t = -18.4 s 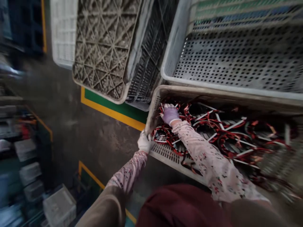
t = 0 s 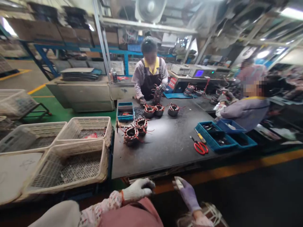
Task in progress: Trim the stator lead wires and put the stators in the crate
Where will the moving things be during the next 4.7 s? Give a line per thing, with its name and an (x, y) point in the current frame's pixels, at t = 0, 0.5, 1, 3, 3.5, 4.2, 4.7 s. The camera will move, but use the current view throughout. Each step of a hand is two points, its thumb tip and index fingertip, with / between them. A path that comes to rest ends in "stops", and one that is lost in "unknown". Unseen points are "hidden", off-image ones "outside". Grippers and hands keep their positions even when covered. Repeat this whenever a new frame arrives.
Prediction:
copper-wound stator: (149, 112) (149, 112) (149, 112) (162, 128) stops
copper-wound stator: (159, 110) (159, 110) (160, 110) (173, 123) stops
copper-wound stator: (173, 110) (173, 110) (176, 111) (185, 132) stops
bunch of black insulating sleeves: hidden hidden hidden hidden (208, 131) (194, 128) (199, 128)
left hand: (153, 194)/(156, 188) (180, 148)/(182, 145) (163, 111)/(159, 107) (176, 138)/(174, 136) (208, 137)/(203, 135) (187, 143)/(188, 146) (183, 143)/(185, 146)
right hand: (176, 180)/(173, 179) (183, 140)/(181, 140) (174, 116)/(173, 112) unknown

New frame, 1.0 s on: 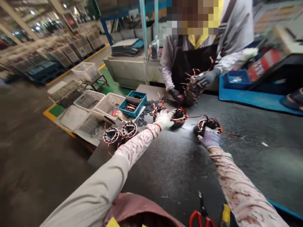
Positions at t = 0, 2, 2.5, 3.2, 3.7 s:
copper-wound stator: (160, 113) (152, 147) stops
copper-wound stator: (178, 117) (174, 151) stops
copper-wound stator: (209, 129) (180, 178) stops
bunch of black insulating sleeves: hidden hidden outside (203, 187) (210, 198)
left hand: (172, 124)/(173, 114) (154, 175)/(156, 170) outside/(201, 219) (159, 197)/(164, 200) (159, 189)/(164, 193)

